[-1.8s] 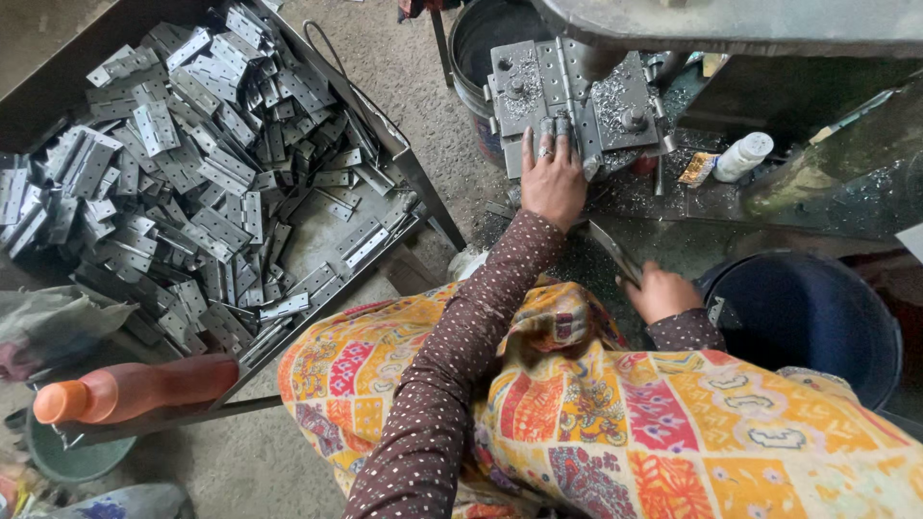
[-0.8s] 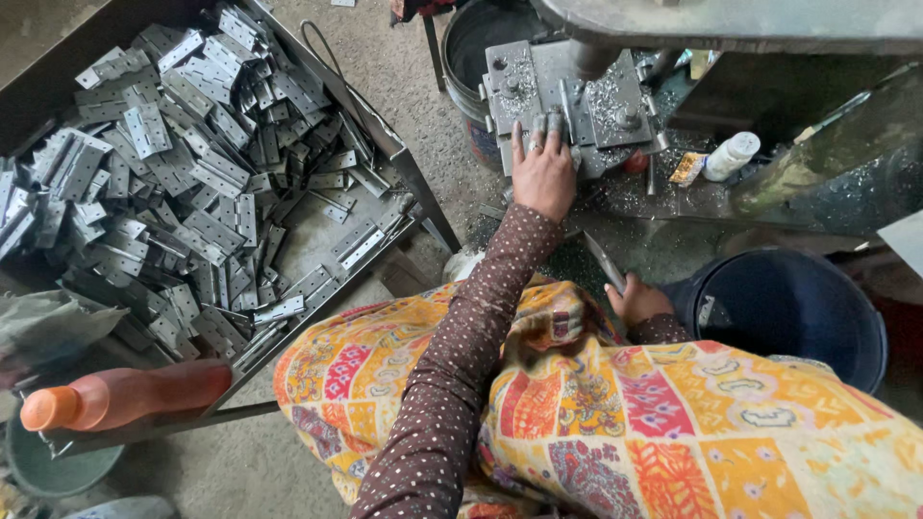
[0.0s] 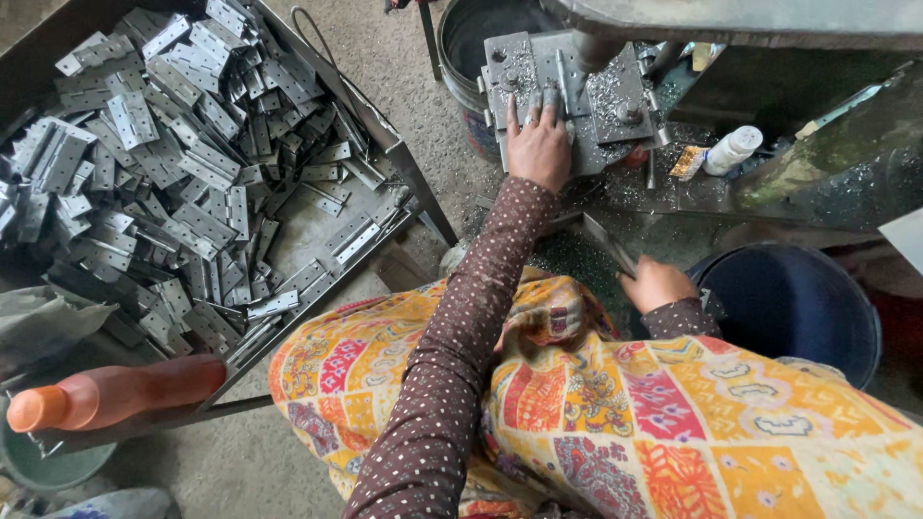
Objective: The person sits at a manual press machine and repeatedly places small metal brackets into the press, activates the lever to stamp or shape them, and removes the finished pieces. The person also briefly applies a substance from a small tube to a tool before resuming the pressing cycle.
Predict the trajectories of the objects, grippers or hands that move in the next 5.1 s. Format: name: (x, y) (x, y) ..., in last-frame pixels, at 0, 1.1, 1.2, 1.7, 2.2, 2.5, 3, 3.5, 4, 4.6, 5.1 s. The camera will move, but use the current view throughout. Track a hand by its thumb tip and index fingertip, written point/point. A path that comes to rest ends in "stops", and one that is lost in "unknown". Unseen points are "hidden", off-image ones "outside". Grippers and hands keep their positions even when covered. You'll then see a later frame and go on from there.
steel hinge: (561, 84) (590, 169) (585, 155) (558, 131) (570, 118) (569, 120) (565, 111) (570, 119) (567, 105) (564, 90) (562, 88)
left hand: (556, 130)/(554, 115) (574, 181)/(575, 167) (571, 161)/(571, 146) (542, 164)/(532, 123) (575, 158)/(569, 132) (576, 154)/(570, 132) (568, 156)/(562, 134) (571, 155)/(566, 136) (566, 148)/(565, 130) (566, 142)/(562, 134) (556, 138)/(560, 124)
right hand: (621, 279)/(643, 277) (613, 278)/(642, 279) (617, 280)/(641, 280) (615, 277)/(641, 278) (612, 273)/(637, 276) (606, 275)/(626, 277) (600, 271)/(619, 270) (605, 273)/(623, 274) (615, 278)/(640, 279) stops

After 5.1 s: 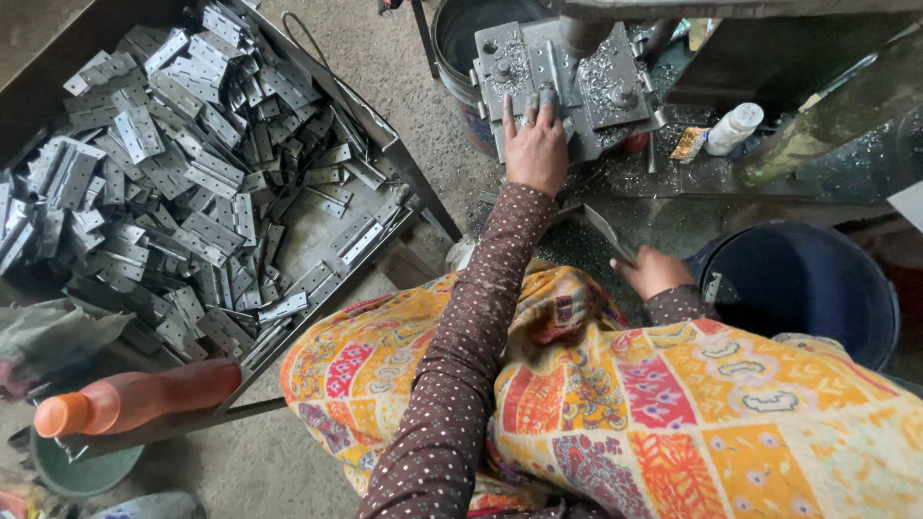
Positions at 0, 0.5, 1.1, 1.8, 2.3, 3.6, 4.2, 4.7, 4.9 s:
steel hinge: (554, 75) (549, 58) (549, 56) (549, 56) (549, 56) (549, 56) (549, 56) (539, 43) (540, 31)
steel hinge: hidden hidden hidden hidden (187, 260) (500, 100) (569, 138) (552, 105) (553, 95)
left hand: (550, 125)/(554, 111) (549, 111)/(554, 92) (553, 153)/(553, 152) (262, 258)/(225, 257) (214, 254)/(184, 267) (513, 142)/(514, 125) (565, 172)/(559, 149) (557, 137)/(550, 109) (556, 139)/(549, 122)
right hand: (615, 263)/(643, 265) (611, 261)/(631, 259) (607, 267)/(632, 263) (620, 266)/(653, 276) (630, 267)/(662, 271) (613, 256)/(639, 256) (614, 254)/(645, 252) (607, 262)/(629, 260) (605, 264)/(624, 264)

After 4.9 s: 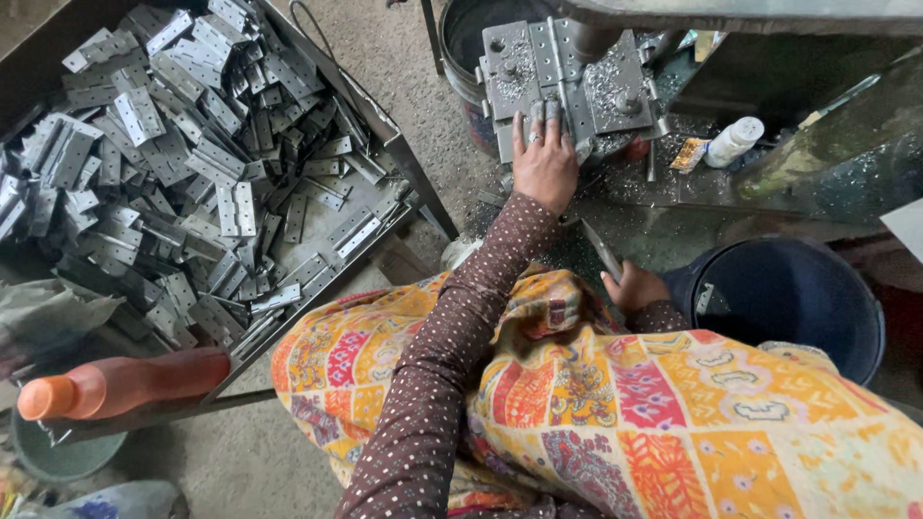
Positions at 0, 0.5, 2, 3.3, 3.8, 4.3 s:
steel hinge: (564, 112) (564, 107) (560, 91) (554, 78) (580, 155) (561, 128)
left hand: (564, 155)/(558, 138) (564, 140)/(560, 126) (558, 139)/(556, 131) (560, 120)/(557, 114) (574, 182)/(576, 167) (574, 147)/(575, 116)

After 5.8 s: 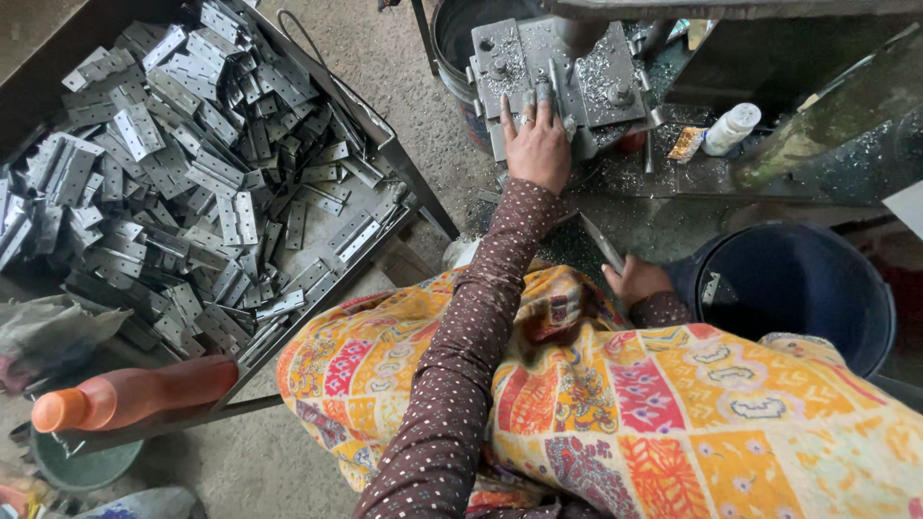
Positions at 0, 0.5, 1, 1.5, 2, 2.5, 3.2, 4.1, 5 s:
metal press lever: (601, 242) (605, 229) (605, 234) (604, 236) (614, 227) (632, 226) (617, 224) (612, 225) (608, 234)
steel hinge: (555, 92) (550, 77) (551, 68) (546, 42) (553, 50) (553, 50) (553, 50) (553, 50) (545, 46)
steel hinge: hidden hidden hidden hidden hidden (228, 215) (278, 187) (549, 143) (559, 107)
left hand: (555, 120)/(550, 100) (548, 122)/(549, 107) (551, 118)/(549, 108) (559, 114)/(552, 115) (311, 221)/(285, 193) (266, 213)/(229, 212) (295, 192)/(254, 187) (552, 185)/(543, 128) (562, 135)/(553, 101)
right hand: (606, 265)/(628, 268) (613, 262)/(642, 262) (606, 259)/(630, 259) (606, 259)/(625, 261) (618, 262)/(653, 278) (632, 260)/(663, 268) (620, 252)/(648, 255) (614, 256)/(647, 254) (613, 265)/(641, 264)

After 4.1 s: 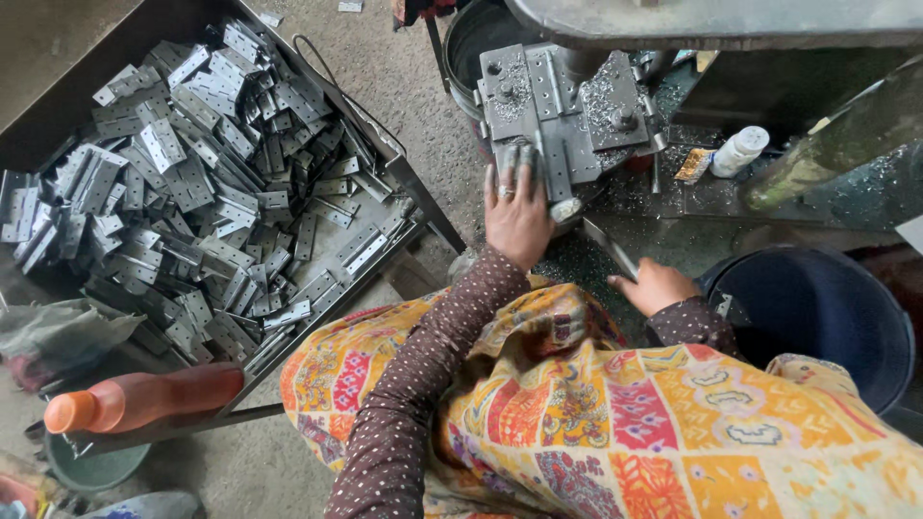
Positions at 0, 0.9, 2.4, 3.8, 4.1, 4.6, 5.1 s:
metal press lever: (610, 248) (607, 257) (612, 267) (611, 247) stops
steel hinge: (545, 170) (554, 137) (554, 104) (593, 167) (543, 139) (578, 151) (566, 152)
left hand: (548, 209)/(539, 156) (558, 162)/(550, 130) (550, 148)/(548, 131) (573, 176)/(569, 162) (571, 151)/(571, 128) (575, 189)/(569, 162) (573, 181)/(558, 160)
right hand: (612, 279)/(644, 277) (612, 288)/(640, 288) (610, 293)/(630, 290) (617, 277)/(642, 275) (616, 279)/(642, 278) (616, 283)/(649, 280) (616, 277)/(644, 273)

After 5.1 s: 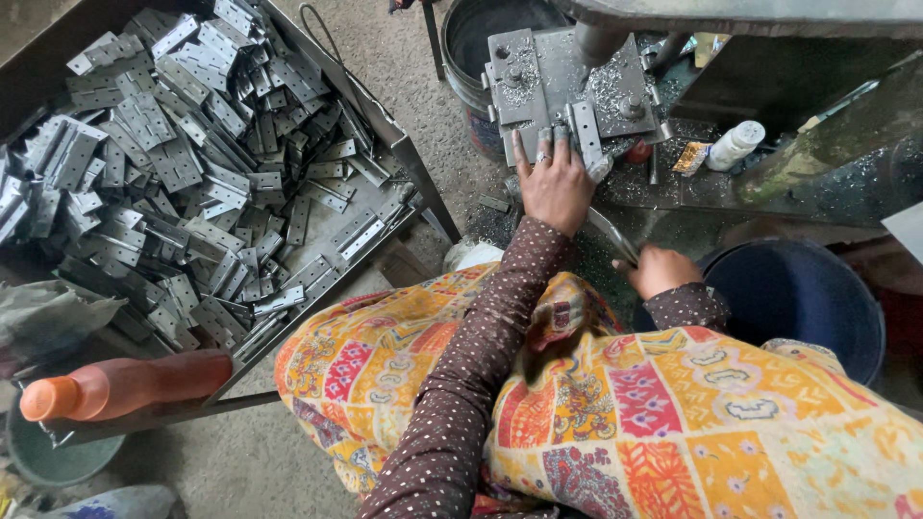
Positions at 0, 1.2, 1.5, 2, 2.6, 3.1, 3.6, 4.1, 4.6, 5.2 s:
metal press lever: (613, 235) (604, 250) (605, 254) (605, 254) (604, 253) (608, 241) (616, 233) (662, 257) stops
steel hinge: (575, 136) (569, 118) (569, 120) (570, 101) (564, 83) (560, 68) (580, 64) stops
left hand: (580, 166)/(565, 144) (568, 152)/(562, 135) (568, 156)/(564, 147) (566, 140)/(564, 122) (562, 127)/(561, 113) (557, 120)/(560, 101) (561, 179)/(583, 158) (592, 278)/(631, 222) (606, 286)/(614, 225) (594, 263)/(609, 230)
right hand: (614, 266)/(642, 262) (609, 275)/(628, 275) (607, 276)/(626, 276) (604, 278)/(623, 279) (609, 272)/(629, 270) (619, 274)/(642, 271) (619, 263)/(643, 256) (631, 300)/(652, 265) (704, 262)/(694, 245) (680, 190)/(726, 166)

